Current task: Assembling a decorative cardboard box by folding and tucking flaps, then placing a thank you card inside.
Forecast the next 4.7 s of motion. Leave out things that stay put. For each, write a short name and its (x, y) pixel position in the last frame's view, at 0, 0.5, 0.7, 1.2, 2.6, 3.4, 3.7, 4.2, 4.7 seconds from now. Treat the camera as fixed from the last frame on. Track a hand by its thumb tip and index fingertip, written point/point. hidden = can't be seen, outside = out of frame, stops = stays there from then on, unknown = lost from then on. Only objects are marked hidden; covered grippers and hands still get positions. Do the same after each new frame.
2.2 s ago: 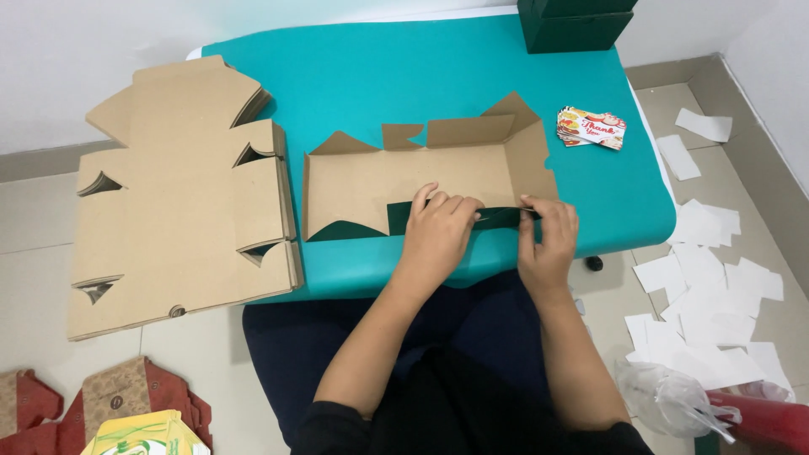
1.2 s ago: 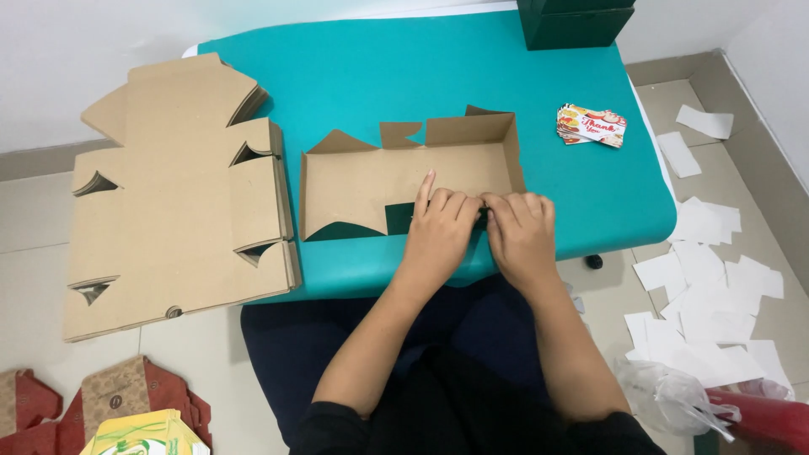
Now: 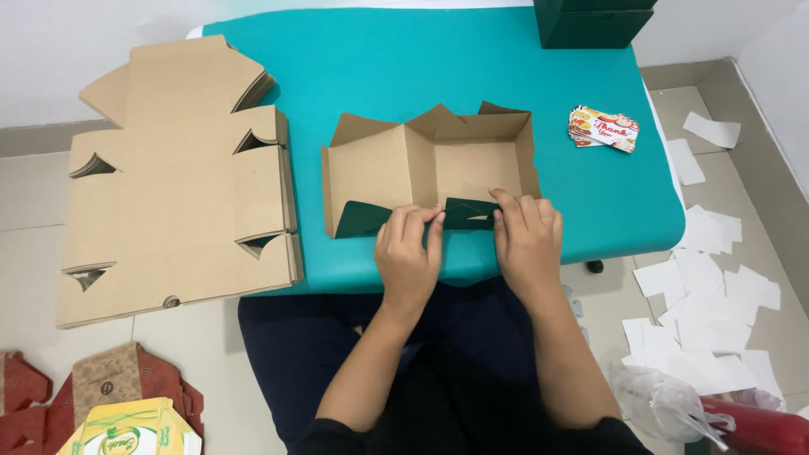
green and kraft cardboard box: (430, 171) (433, 170) (435, 162) (436, 163) (444, 150) (464, 140) stops
left hand: (441, 213)/(440, 214) (448, 222)/(465, 203) (454, 227)/(478, 207) (463, 229)/(477, 204) (421, 234)/(420, 223) (421, 207)/(432, 191) (424, 209)/(438, 194) (429, 215)/(446, 205) (428, 213)/(442, 188)
right hand: (497, 209)/(491, 194) (497, 210)/(490, 194) (500, 212)/(488, 196) (495, 214)/(487, 210) (473, 197)/(462, 164) (474, 190)/(471, 189) (468, 198)/(456, 184) (476, 197)/(453, 178) (464, 198)/(456, 191)

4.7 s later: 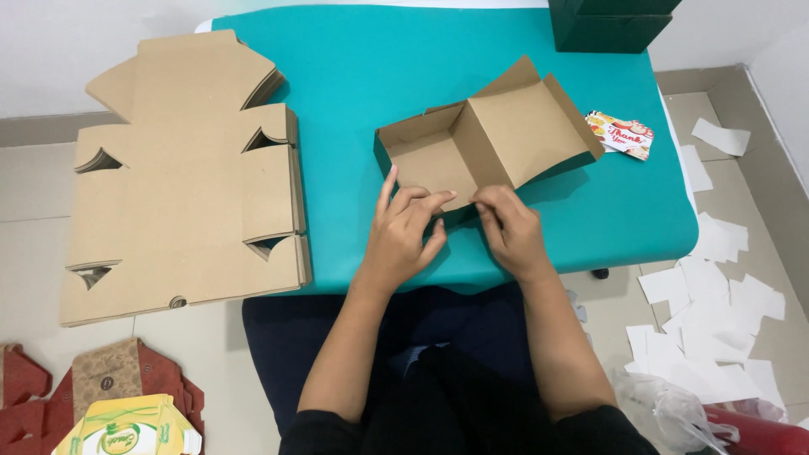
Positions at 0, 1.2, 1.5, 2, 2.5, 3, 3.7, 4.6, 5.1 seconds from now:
green and kraft cardboard box: (483, 139) (478, 142) (478, 143) (475, 141) (475, 141) (471, 121) (443, 139) stops
left hand: (439, 215)/(455, 191) (446, 215)/(437, 211) (435, 213)/(432, 213) (437, 215)/(433, 211) (443, 214)/(443, 207) (456, 229)/(452, 206) (386, 231)/(391, 158) (410, 217)/(409, 165) (399, 218)/(399, 171)
right hand: (476, 200)/(467, 193) (473, 204)/(460, 194) (471, 206)/(458, 197) (472, 206)/(458, 195) (473, 208)/(458, 195) (443, 240)/(460, 173) (521, 208)/(508, 212) (539, 184)/(532, 157) (616, 157)/(612, 137)

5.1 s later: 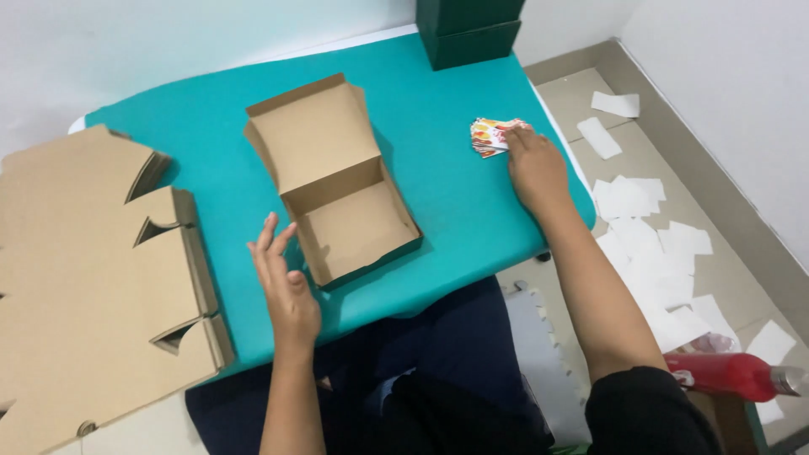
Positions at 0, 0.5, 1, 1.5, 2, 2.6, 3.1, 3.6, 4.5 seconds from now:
thank you card: (501, 134) (498, 136) (387, 186) (348, 248) (353, 260) (357, 248) stops
white paper slip: hidden hidden hidden hidden hidden (605, 249) (605, 249) (701, 184) (337, 210)
left hand: (295, 277)/(297, 225) (282, 277)/(292, 225) (281, 277)/(291, 224) (272, 277)/(293, 224) (282, 284)/(299, 229) (287, 271)/(277, 230) (286, 262)/(274, 223) (292, 286)/(298, 236) (283, 265)/(293, 226)
right hand: (515, 152)/(506, 135) (513, 148)/(510, 154) (412, 188)/(404, 184) (353, 256)/(365, 246) (363, 271)/(353, 258) (572, 258)/(581, 244) (576, 269)/(581, 267) (669, 221)/(678, 193) (327, 225)/(353, 238)

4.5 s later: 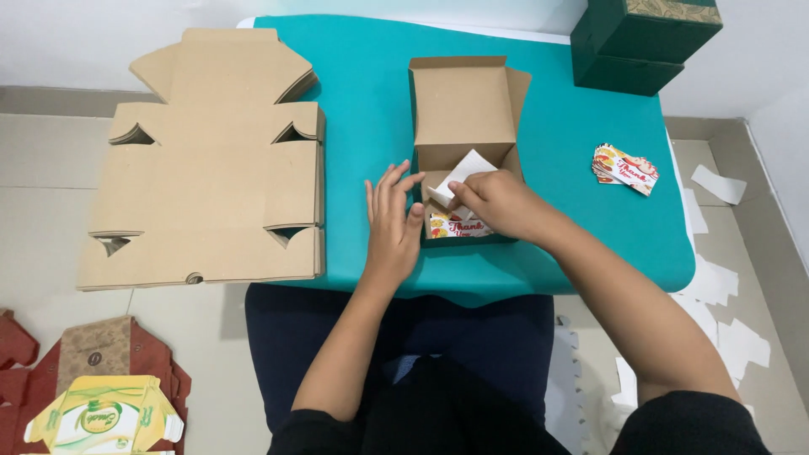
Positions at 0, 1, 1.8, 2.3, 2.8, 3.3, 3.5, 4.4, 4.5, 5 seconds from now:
green and kraft cardboard box: (466, 152) (478, 120) (475, 124) (472, 132) (466, 130) (458, 133) stops
white paper slip: (464, 177) (455, 119) stops
left hand: (420, 203)/(425, 175) (423, 83)/(424, 84) (419, 98)/(420, 53) (411, 115)/(399, 63) (401, 104)/(405, 46) (401, 111)/(405, 74) (397, 111)/(405, 72) (404, 113)/(410, 71) (406, 116)/(410, 71) (396, 110)/(404, 71)
right hand: (449, 187)/(460, 208) (551, 60)/(518, 63) (512, 98)/(526, 61) (534, 99)/(521, 87) (530, 106)/(517, 88) (519, 112)/(509, 91) (518, 113)/(507, 92) (519, 111)/(509, 92) (519, 111)/(509, 91) (519, 119)/(506, 93)

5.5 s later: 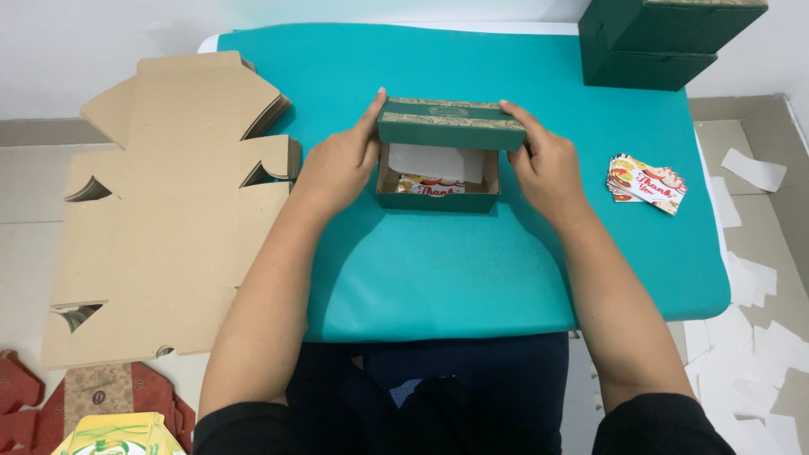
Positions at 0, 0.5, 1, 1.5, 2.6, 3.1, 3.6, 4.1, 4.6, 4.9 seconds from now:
green and kraft cardboard box: (444, 152) (453, 153) (459, 155) (459, 156) (460, 157) (460, 157) (459, 156) (454, 155) stops
left hand: (370, 142)/(382, 98) (379, 154)/(391, 111) (386, 161)/(397, 117) (388, 160)/(397, 116) (388, 157)/(397, 114) (389, 161)/(396, 101) (387, 162)/(395, 101) (423, 216)/(406, 121) (421, 206)/(425, 154) (415, 199)/(394, 106)
right hand: (520, 138)/(502, 106) (523, 126)/(505, 100) (524, 119)/(508, 99) (524, 114)/(505, 97) (521, 125)/(507, 108) (519, 139)/(507, 110) (518, 142)/(504, 113) (507, 200)/(498, 120) (507, 206)/(480, 168) (508, 175)/(517, 93)

